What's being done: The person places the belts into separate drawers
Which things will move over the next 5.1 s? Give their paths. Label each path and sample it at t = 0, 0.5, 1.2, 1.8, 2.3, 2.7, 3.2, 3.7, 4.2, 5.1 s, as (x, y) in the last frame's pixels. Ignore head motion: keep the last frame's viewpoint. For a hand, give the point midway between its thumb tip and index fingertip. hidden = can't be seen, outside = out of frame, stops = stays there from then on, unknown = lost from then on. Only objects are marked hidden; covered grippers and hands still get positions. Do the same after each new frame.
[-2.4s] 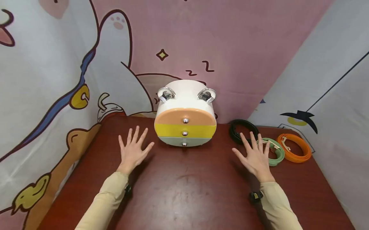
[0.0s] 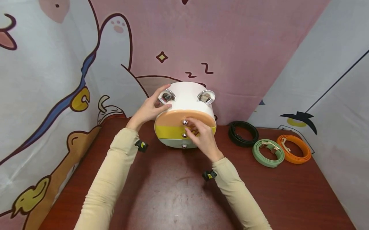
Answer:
peach drawer: (184, 119) (185, 119) (185, 120) (185, 122) (186, 124) (186, 126) (186, 128) (186, 131) (186, 133) (185, 135)
right hand: (190, 124) (188, 123) (188, 126) (188, 130) (189, 133) (190, 136) (190, 139) (190, 144) (190, 151) (188, 156)

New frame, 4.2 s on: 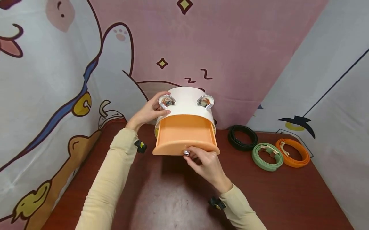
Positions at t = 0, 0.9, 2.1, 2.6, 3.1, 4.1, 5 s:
right hand: (190, 155) (188, 159) (219, 143) (226, 144) (238, 144) (277, 149) (286, 157)

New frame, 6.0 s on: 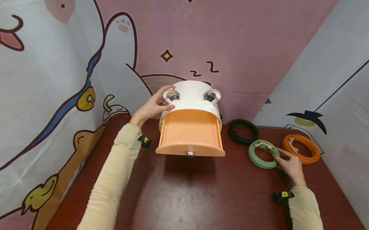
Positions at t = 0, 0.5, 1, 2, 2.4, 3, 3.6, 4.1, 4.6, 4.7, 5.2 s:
coiled green belt: (264, 154) (259, 156) (259, 156) (253, 143) (249, 138) (246, 135) (243, 131) (233, 130) (220, 129) (218, 129) (206, 128)
right hand: (280, 152) (277, 153) (276, 153) (271, 140) (267, 135) (263, 129) (261, 122) (249, 120) (236, 118) (233, 118) (221, 118)

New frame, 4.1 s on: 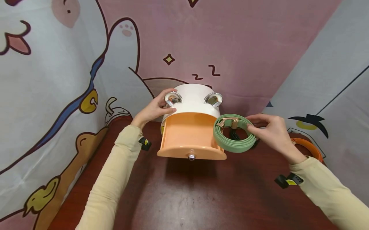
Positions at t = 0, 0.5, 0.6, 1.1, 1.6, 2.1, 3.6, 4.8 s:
coiled green belt: (235, 133) (221, 132) (218, 131) (207, 130) (201, 129) (197, 130) (194, 129) (194, 129)
right hand: (251, 123) (238, 121) (235, 121) (223, 120) (218, 120) (213, 123) (209, 135) (195, 161)

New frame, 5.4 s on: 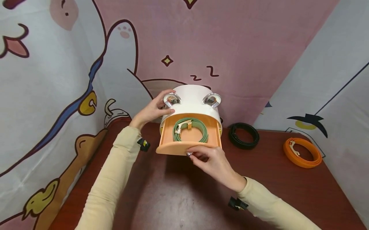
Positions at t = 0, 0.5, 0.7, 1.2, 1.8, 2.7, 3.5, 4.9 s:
peach drawer: (190, 137) (189, 134) (189, 133) (188, 129) (189, 126) (189, 122) stops
right hand: (192, 156) (193, 151) (193, 148) (193, 139) (194, 132) (194, 126) (195, 127) (193, 140)

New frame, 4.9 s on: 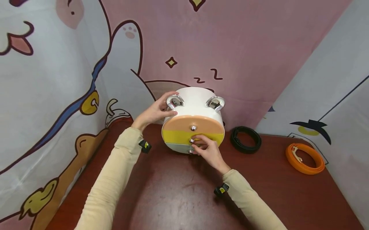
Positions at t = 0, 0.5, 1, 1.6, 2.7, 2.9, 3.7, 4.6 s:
yellow drawer: (191, 137) (191, 137) (194, 138) (195, 139) (194, 143) (194, 144) (193, 149) (194, 152)
right hand: (196, 143) (195, 142) (195, 141) (194, 145) (196, 153) (196, 155) (195, 164) (194, 168)

